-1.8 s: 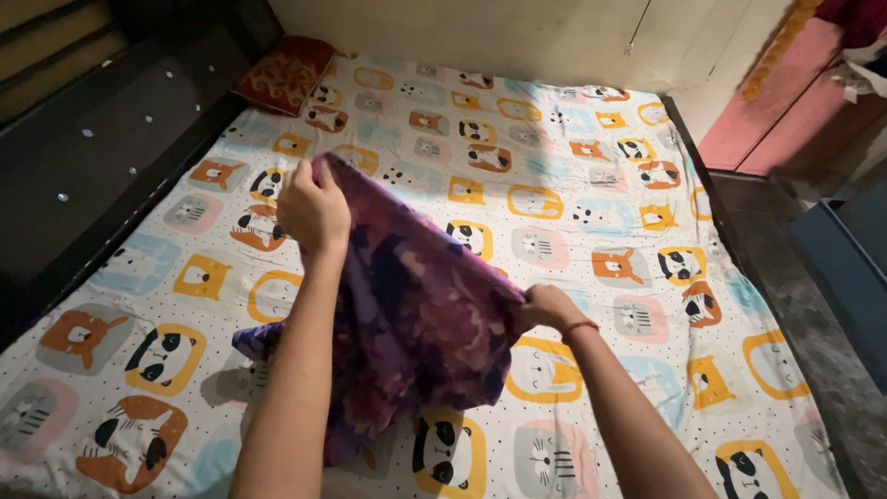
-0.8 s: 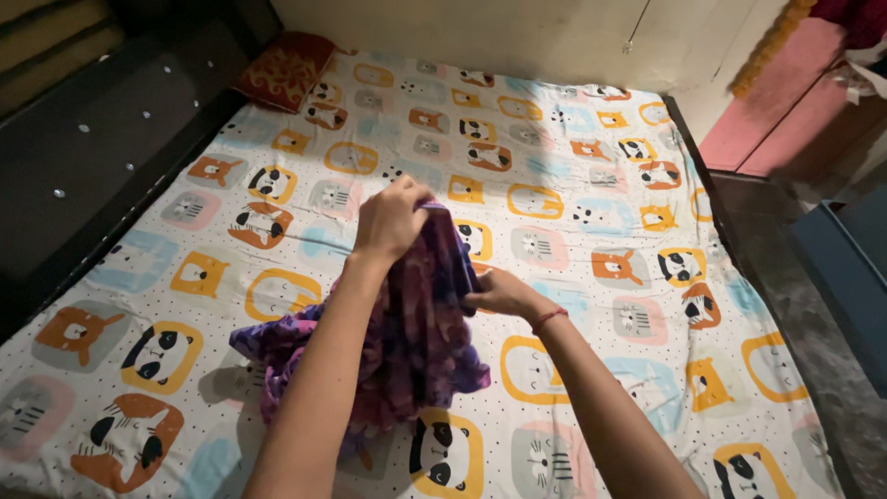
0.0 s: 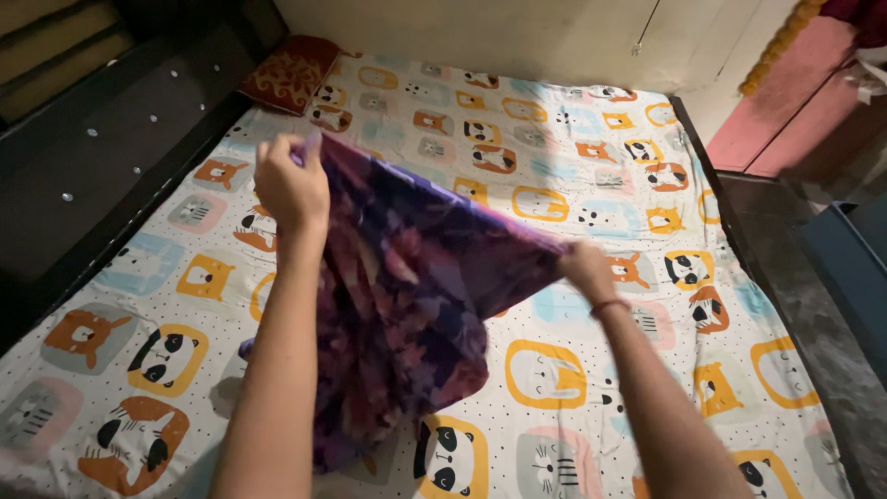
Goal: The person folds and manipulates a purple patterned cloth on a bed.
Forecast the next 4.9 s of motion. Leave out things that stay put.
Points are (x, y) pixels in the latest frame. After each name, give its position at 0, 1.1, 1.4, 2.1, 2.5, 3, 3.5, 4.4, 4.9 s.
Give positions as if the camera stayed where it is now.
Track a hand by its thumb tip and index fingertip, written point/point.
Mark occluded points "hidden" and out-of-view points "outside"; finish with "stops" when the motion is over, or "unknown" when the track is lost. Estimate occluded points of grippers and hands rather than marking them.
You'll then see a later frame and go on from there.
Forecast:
purple floral cloth: (395, 291) (410, 282) (412, 269) (386, 344) (356, 359) (347, 363) stops
left hand: (316, 141)/(302, 149) (366, 136)/(372, 125) (325, 125)/(327, 111) (402, 311)/(386, 302) (428, 266)/(417, 263) (425, 275)/(416, 272) (432, 274)/(427, 271) (447, 289)/(440, 276) (430, 298)/(437, 271)
right hand: (562, 253)/(560, 253) (542, 261)/(543, 252) (571, 230)/(571, 228) (479, 287)/(476, 287) (452, 277)/(451, 269) (441, 277)/(447, 266) (442, 268)/(443, 259) (463, 273)/(460, 261) (472, 279)/(453, 272)

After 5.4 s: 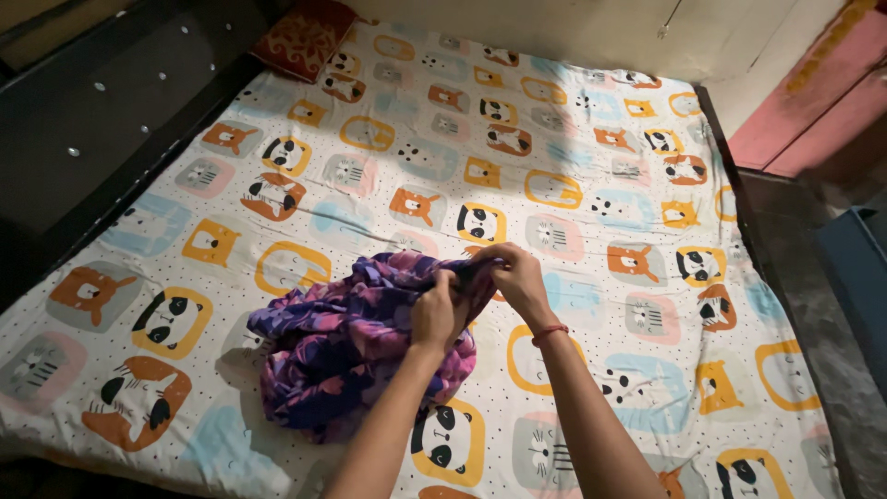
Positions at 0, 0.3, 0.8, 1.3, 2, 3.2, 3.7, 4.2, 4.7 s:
purple floral cloth: (363, 340) (369, 339) (374, 337) (369, 338) (418, 304) (422, 309) (417, 281) (414, 286) (411, 314)
left hand: (462, 291)/(453, 280) (464, 281)/(455, 267) (440, 262)/(441, 255) (396, 238)/(401, 242) (447, 214)/(440, 205) (371, 261)/(369, 266) (324, 162)/(322, 179) (347, 192)/(336, 188) (390, 335)/(387, 314)
right hand: (498, 271)/(478, 257) (504, 270)/(488, 256) (503, 271)/(487, 257) (482, 272)/(461, 268) (591, 190)/(581, 181) (544, 193)/(529, 184) (593, 181)/(591, 173) (606, 177)/(603, 164) (584, 164)/(581, 149)

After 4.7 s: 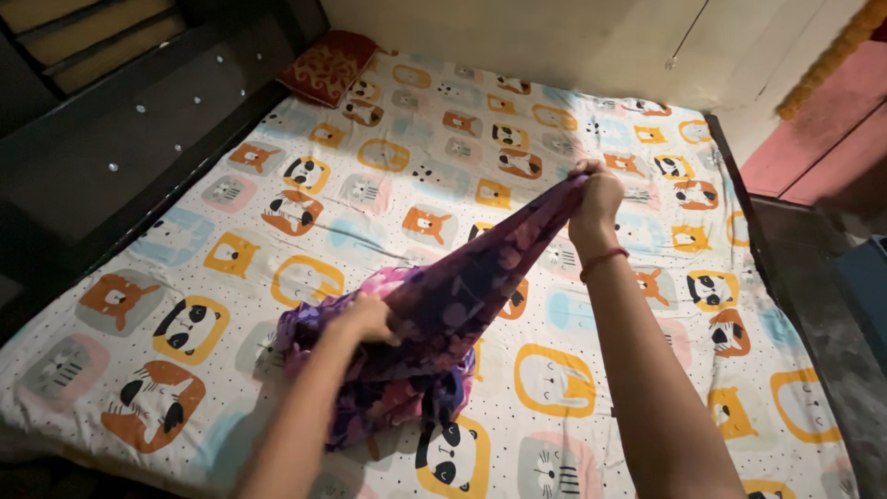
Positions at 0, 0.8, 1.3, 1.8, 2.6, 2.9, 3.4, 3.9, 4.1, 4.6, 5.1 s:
purple floral cloth: (413, 326) (411, 303) (412, 250) (417, 280) (427, 301) (437, 313) (438, 295) (439, 287) (443, 271) (448, 273) (447, 285)
left hand: (393, 348)/(392, 328) (337, 225)/(330, 222) (302, 77)/(293, 66) (368, 135)/(366, 123) (448, 152)/(442, 148) (496, 175)/(494, 159) (398, 207)/(409, 191) (333, 179)/(341, 172) (323, 101)/(330, 102) (307, 123)/(311, 127) (317, 140)/(320, 126)
right hand: (583, 183)/(579, 168) (601, 201)/(597, 184) (631, 164)/(634, 149) (671, 176)/(676, 175) (548, 153)/(550, 156) (492, 192)/(499, 176) (553, 145)/(557, 139) (600, 150)/(602, 141) (610, 180)/(612, 171) (629, 187)/(638, 178) (617, 199)/(626, 201)

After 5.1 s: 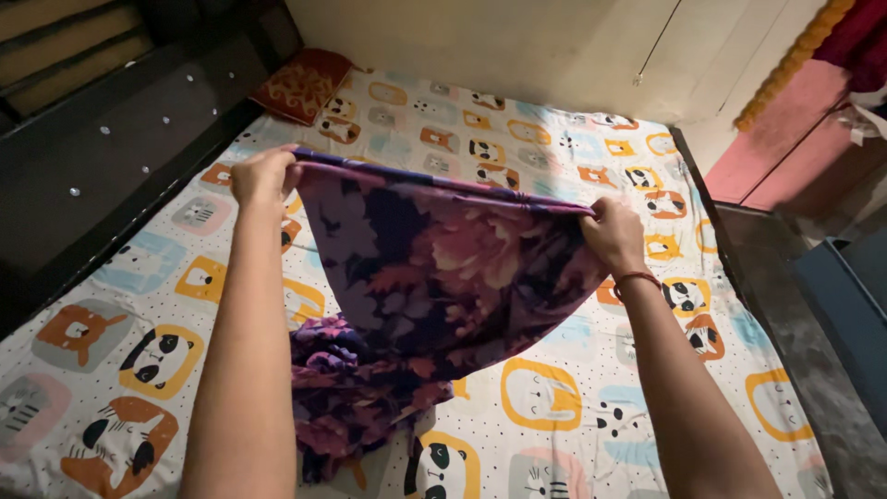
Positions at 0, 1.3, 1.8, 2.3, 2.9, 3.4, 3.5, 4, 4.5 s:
purple floral cloth: (423, 302) (411, 317) (412, 332) (406, 332) (364, 362) (364, 362) (366, 367) (373, 380) (378, 383)
left hand: (291, 161)/(293, 148) (348, 200)/(343, 211) (419, 208)/(422, 229) (378, 261)/(357, 278) (400, 300)/(395, 315) (445, 293)/(434, 291) (452, 287)/(440, 294) (481, 297)/(472, 291) (495, 326)/(488, 293)
right hand: (584, 215)/(592, 217) (588, 189)/(582, 201) (523, 227)/(521, 239) (525, 231)/(516, 254) (477, 311)/(478, 311) (470, 306)/(470, 302) (468, 309)/(470, 305) (485, 314)/(487, 308) (497, 324)/(494, 319)

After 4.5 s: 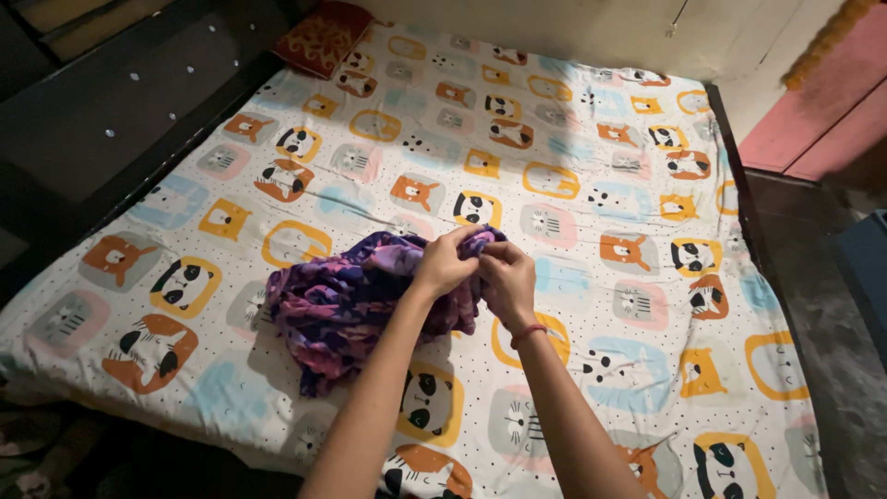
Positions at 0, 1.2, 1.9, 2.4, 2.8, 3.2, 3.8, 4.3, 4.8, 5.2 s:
purple floral cloth: (367, 305) (373, 280) (389, 280) (385, 281) (391, 284) (390, 287) (391, 280) (404, 257) (406, 254) (378, 276)
left hand: (480, 258)/(476, 227) (475, 235)/(454, 212) (512, 293)/(513, 277) (450, 249)/(441, 236) (460, 290)/(457, 268) (460, 288)/(459, 269) (425, 264)/(419, 231) (366, 223)/(378, 212) (346, 204)/(343, 195) (485, 209)/(477, 206)
right hand: (482, 256)/(481, 252) (494, 186)/(500, 167) (516, 168)/(521, 151) (532, 155)/(536, 145) (529, 151)/(532, 138) (530, 148)/(532, 136) (542, 145)/(546, 135) (549, 145)/(552, 133) (542, 141)/(545, 125) (512, 136)/(519, 117)

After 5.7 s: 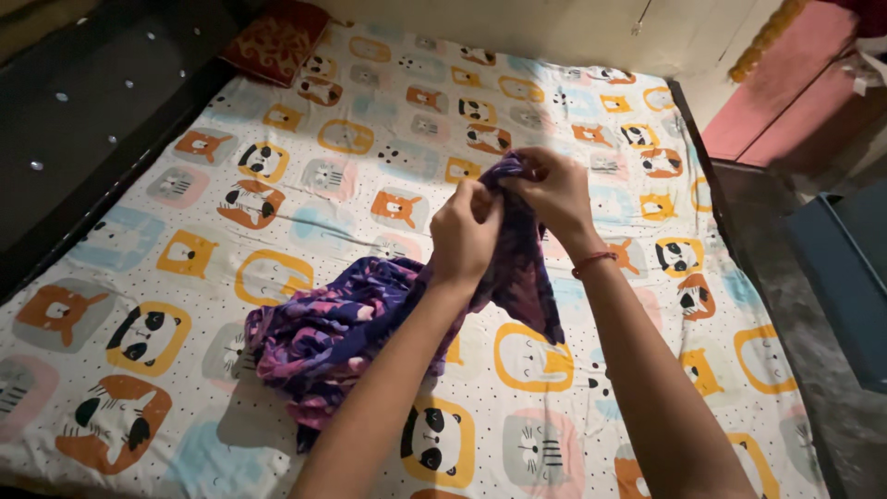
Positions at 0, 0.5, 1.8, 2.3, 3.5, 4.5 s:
purple floral cloth: (385, 319) (381, 317) (400, 301) (429, 284) (450, 301) (433, 314)
left hand: (500, 200)/(486, 196) (490, 233)/(476, 223) (454, 310)/(441, 301) (424, 327)/(405, 324) (466, 259)/(463, 243) (508, 310)/(498, 268)
right hand: (507, 178)/(514, 152) (498, 180)/(505, 151) (552, 157)/(548, 130) (601, 120)/(604, 101) (589, 140)/(586, 108) (619, 130)/(625, 103)

